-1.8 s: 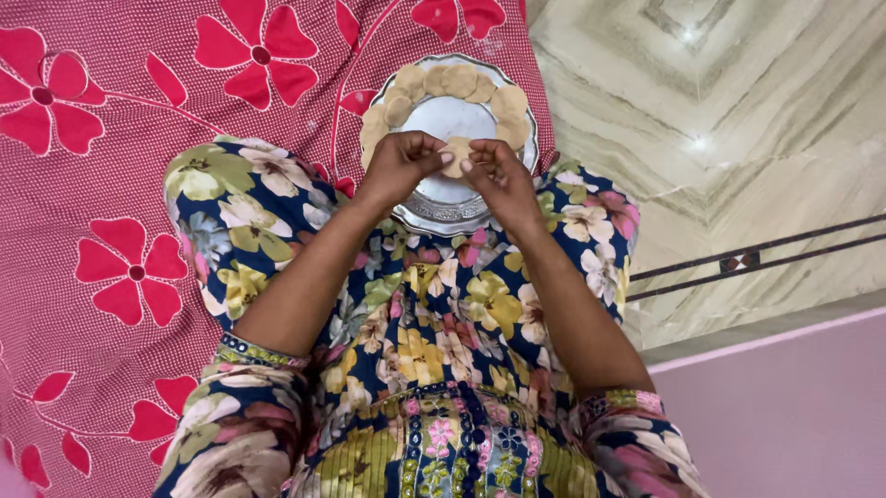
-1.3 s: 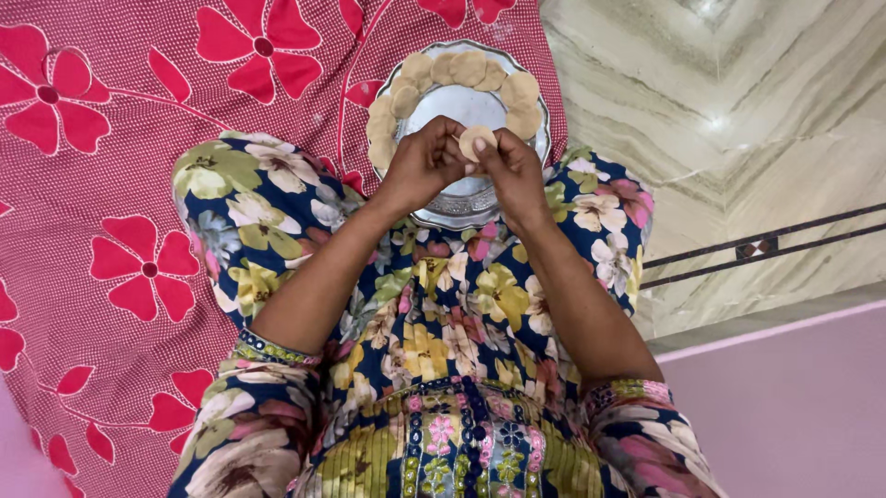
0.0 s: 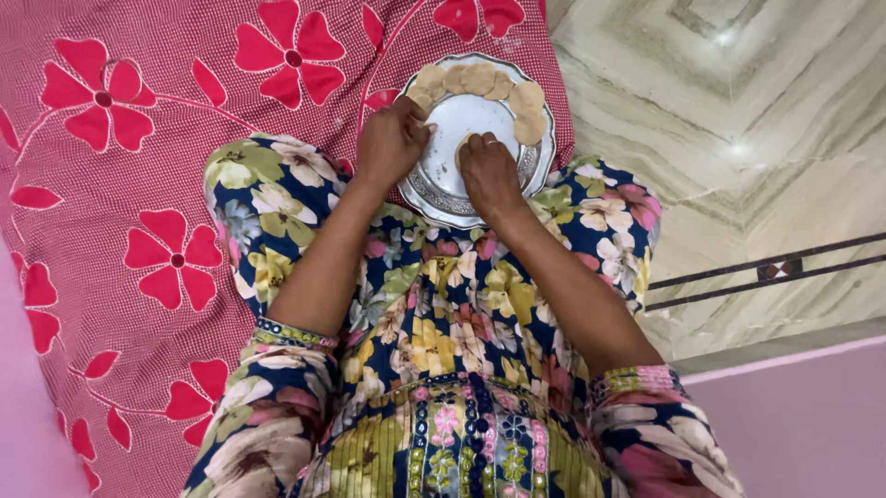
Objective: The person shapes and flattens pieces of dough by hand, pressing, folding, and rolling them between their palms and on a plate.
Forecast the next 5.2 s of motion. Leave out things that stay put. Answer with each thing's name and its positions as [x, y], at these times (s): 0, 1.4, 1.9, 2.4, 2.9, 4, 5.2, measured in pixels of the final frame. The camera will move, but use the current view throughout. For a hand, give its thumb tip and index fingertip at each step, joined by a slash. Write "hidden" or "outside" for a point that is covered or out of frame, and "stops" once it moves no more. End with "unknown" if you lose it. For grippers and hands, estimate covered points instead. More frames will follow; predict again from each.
large dough lump: [467, 149] [476, 181] [453, 180] stops
left hand: [425, 137]/[418, 120] [456, 175]/[483, 128] [456, 124]/[484, 125] [426, 125]/[504, 118] [453, 153]/[457, 80] [519, 234]/[489, 105] [498, 261]/[502, 115]
right hand: [472, 168]/[470, 161] [506, 147]/[500, 138] [490, 168]/[478, 148] [481, 124]/[499, 65] [510, 192]/[518, 104] [616, 251]/[598, 122] [569, 306]/[577, 162]

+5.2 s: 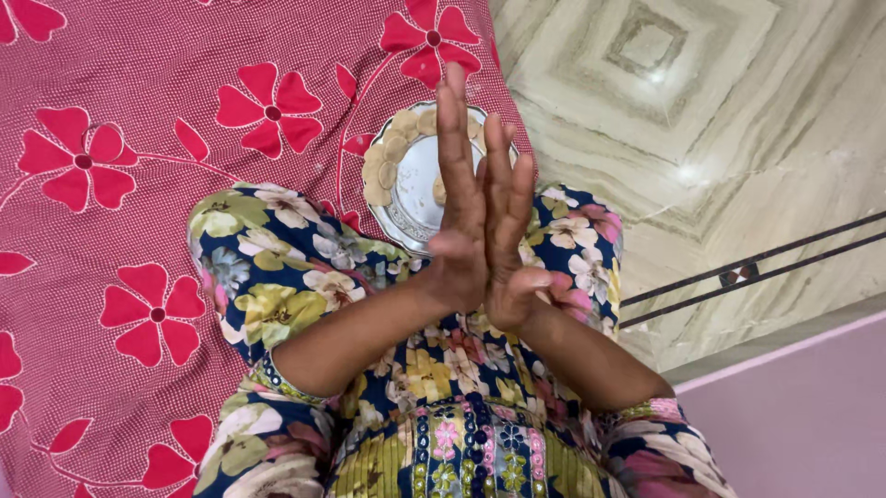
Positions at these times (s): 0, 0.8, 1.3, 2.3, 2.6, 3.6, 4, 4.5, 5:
small round dough piece: hidden hidden hidden hidden hidden [446, 238] [453, 224] [445, 224] [447, 211]
left hand: [488, 245]/[478, 119] [421, 194]/[470, 168] [441, 209]/[466, 176] [419, 181]/[463, 167] [440, 181]/[490, 173] [422, 168]/[471, 171] [404, 185]/[425, 190] [442, 224]/[443, 226] [444, 211]/[449, 208]
right hand: [556, 278]/[547, 150] [457, 266]/[468, 191] [446, 218]/[457, 172] [435, 223]/[423, 172] [402, 266]/[390, 214] [439, 251]/[445, 224] [447, 232]/[450, 219] [452, 230]/[454, 196] [454, 218]/[446, 210]

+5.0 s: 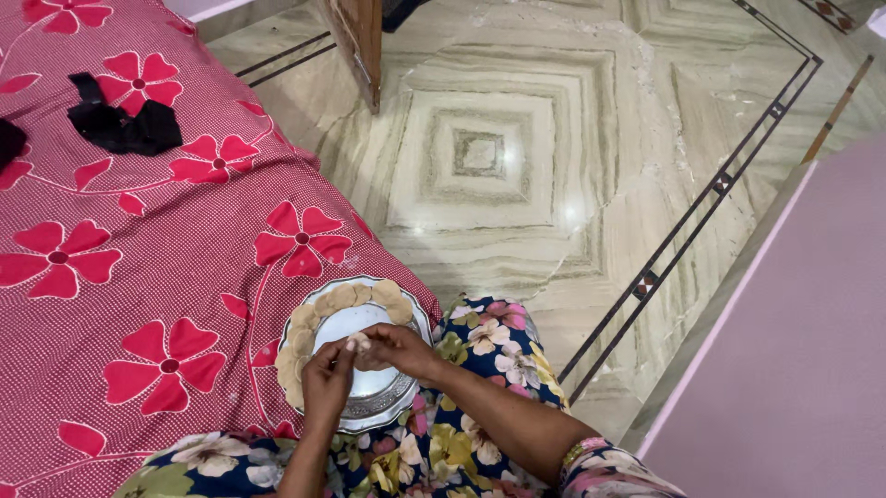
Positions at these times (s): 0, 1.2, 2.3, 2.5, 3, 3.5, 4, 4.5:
small round dough piece: [357, 343] [365, 346] [365, 347] [368, 353] [353, 347] [361, 330] [366, 328] [368, 328]
left hand: [353, 345]/[358, 339] [366, 360]/[360, 340] [357, 344]/[365, 352] [372, 357]/[369, 360] [343, 342]/[351, 336] [354, 334]/[354, 318] [364, 340]/[350, 315] [357, 334]/[356, 321]
right hand: [365, 346]/[357, 341] [364, 342]/[367, 348] [365, 342]/[365, 341] [366, 342]/[366, 343] [360, 359]/[356, 346] [370, 333]/[366, 324] stops

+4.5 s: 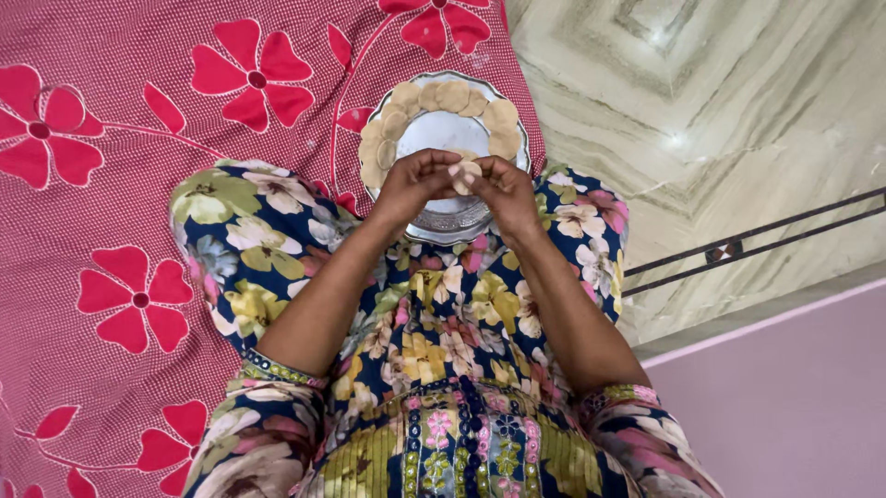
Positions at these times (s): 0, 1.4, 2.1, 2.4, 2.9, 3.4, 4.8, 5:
left hand: [452, 175]/[457, 162] [465, 168]/[462, 162] [471, 177]/[462, 167] [470, 172]/[470, 172] [472, 181]/[467, 175] [474, 195]/[466, 189] [461, 178]/[460, 178] [463, 176]/[462, 170]
right hand: [466, 176]/[464, 168] [472, 184]/[487, 139] [471, 185]/[497, 127] [472, 187]/[494, 133] [478, 172]/[478, 168] [469, 178]/[469, 178] [480, 169]/[468, 161] [471, 179]/[468, 174]

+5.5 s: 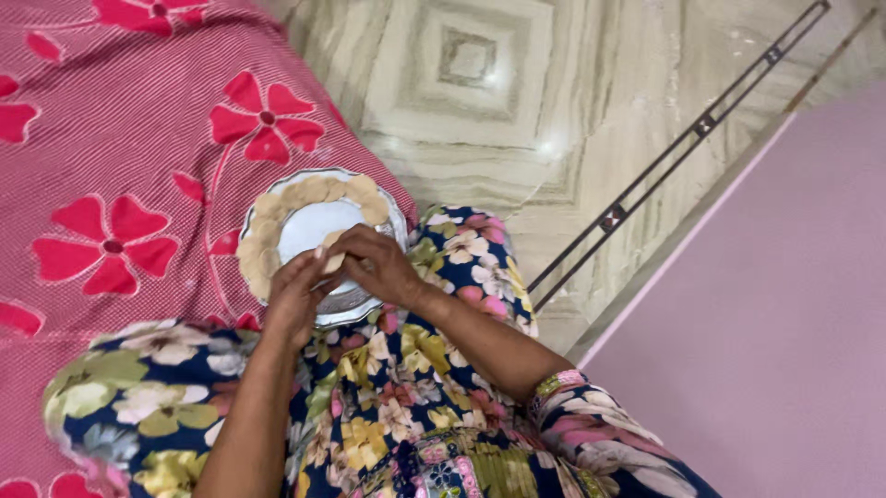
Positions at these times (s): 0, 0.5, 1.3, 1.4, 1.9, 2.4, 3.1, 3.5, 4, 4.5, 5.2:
left hand: [313, 251]/[330, 254] [330, 263]/[320, 241] [341, 266]/[324, 235] [341, 268]/[324, 235] [327, 256]/[322, 244] [326, 263]/[313, 242] [339, 269]/[325, 245] [331, 246]/[331, 243] [335, 245]/[335, 246] [322, 250]/[332, 256] [327, 259]/[319, 255]
right hand: [348, 260]/[334, 248] [345, 251]/[339, 251] [341, 239]/[337, 250] [340, 238]/[332, 248] [337, 254]/[331, 249] [334, 260]/[332, 248] [346, 249]/[342, 246] [351, 245]/[346, 236] [342, 260]/[339, 226] [341, 263]/[340, 247] [348, 249]/[340, 245]

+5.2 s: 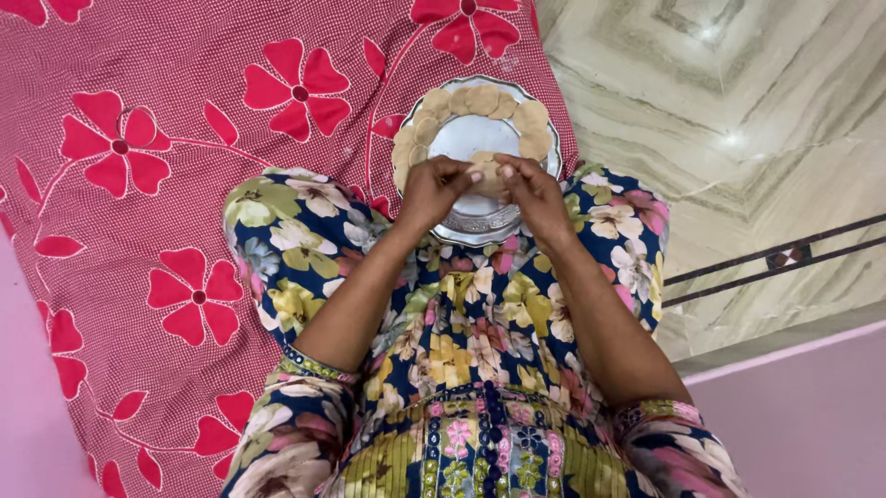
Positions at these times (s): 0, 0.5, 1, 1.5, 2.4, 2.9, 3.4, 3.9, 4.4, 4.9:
small round dough piece: [487, 177] [429, 137] stops
small dough piece: hidden hidden hidden hidden hidden [504, 172] [504, 198] [505, 234] [505, 290] hidden
large dough lump: [486, 160] [486, 160] [498, 165] [499, 155] [499, 176] [494, 174] stops
left hand: [480, 178]/[473, 171] [422, 123]/[413, 106] [496, 200]/[513, 150] [504, 189]/[513, 158] [496, 197]/[502, 137] [493, 187]/[506, 144] [456, 129]/[490, 124] [456, 154]/[493, 129] [478, 310]/[503, 179] [602, 374]/[570, 235]
right hand: [505, 176]/[498, 168] [525, 167]/[524, 154] [506, 200]/[516, 163] [516, 185]/[514, 165] [513, 195]/[513, 168] [508, 173]/[508, 170] [480, 185]/[478, 147] [469, 182]/[463, 129] [577, 247]/[542, 144] [616, 380]/[591, 216]

